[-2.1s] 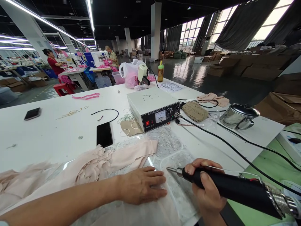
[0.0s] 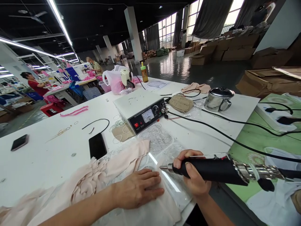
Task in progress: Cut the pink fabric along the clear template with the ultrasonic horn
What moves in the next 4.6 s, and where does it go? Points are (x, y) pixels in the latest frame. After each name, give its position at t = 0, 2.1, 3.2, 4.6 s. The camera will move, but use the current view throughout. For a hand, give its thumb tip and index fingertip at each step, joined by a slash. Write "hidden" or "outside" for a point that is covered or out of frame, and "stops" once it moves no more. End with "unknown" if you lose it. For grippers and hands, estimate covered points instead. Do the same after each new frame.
black ultrasonic cutting horn: (212, 169) hidden (190, 183) (197, 186)
sheer pink fabric piece: (153, 212) outside outside outside
left hand: (156, 197)/(163, 191) (161, 215)/(164, 200) stops

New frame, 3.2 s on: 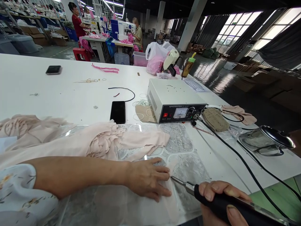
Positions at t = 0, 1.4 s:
black ultrasonic cutting horn: (228, 206) (237, 214)
right hand: (232, 201)/(229, 197) (235, 208)/(231, 206)

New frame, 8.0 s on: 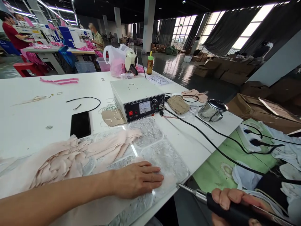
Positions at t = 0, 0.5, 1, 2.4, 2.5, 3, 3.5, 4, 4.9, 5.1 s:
black ultrasonic cutting horn: hidden hidden (234, 209) (224, 199) (223, 199) (215, 198) (224, 203) (225, 202) (218, 198) (220, 201)

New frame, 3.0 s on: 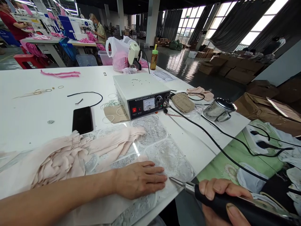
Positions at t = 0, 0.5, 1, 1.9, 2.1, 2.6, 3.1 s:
black ultrasonic cutting horn: (227, 205) (236, 210) (237, 209) (231, 206) (232, 208) (233, 217) (235, 216)
right hand: (232, 202)/(230, 197) (245, 207)/(243, 203) (244, 204)/(244, 201) (226, 196)/(226, 197) (234, 203)/(231, 198) (236, 211)/(233, 210) (238, 209)/(239, 206)

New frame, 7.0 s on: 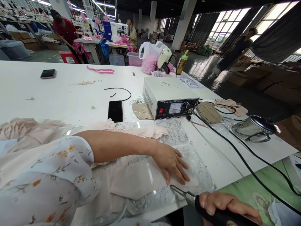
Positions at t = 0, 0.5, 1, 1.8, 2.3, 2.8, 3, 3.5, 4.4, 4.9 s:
black ultrasonic cutting horn: hidden hidden (246, 207) (233, 191) (237, 191) (245, 182) (249, 181) (246, 179) (242, 176) (238, 176)
sheer pink fabric piece: (139, 179) (141, 179) (142, 178) (138, 182) (138, 181) (144, 175) (148, 172) (150, 171) stops
left hand: (169, 185)/(178, 191) (169, 186)/(182, 189) (170, 222)/(175, 197) (165, 205)/(169, 181) (162, 204)/(169, 181) (162, 187)/(168, 177) (163, 178)/(168, 175) (165, 178)/(167, 175) (164, 178)/(167, 175) (167, 180)/(166, 174)

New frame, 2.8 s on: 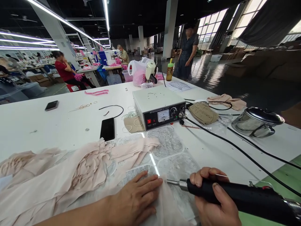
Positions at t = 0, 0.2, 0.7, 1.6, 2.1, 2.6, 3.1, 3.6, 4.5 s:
black ultrasonic cutting horn: (235, 196) (236, 195) (233, 192) (228, 190) (226, 188) (218, 187) (212, 184) (208, 182) (242, 206)
sheer pink fabric piece: (132, 198) (136, 194) (137, 193) (137, 191) (138, 192) (137, 193) (136, 194) (134, 195) (139, 195)
left hand: (152, 211)/(158, 198) (153, 200)/(159, 195) (155, 200)/(157, 195) (154, 199)/(157, 194) (157, 201)/(156, 194) (157, 202)/(156, 194) (157, 202)/(156, 195) (158, 202)/(155, 196) (155, 199)/(167, 186)
right hand: (214, 183)/(212, 176) (214, 182)/(209, 174) (213, 181)/(206, 173) (214, 181)/(207, 175) (212, 179)/(207, 174) (216, 179)/(211, 177) (209, 176)/(207, 177) (203, 172)/(202, 173) (224, 193)/(218, 190)

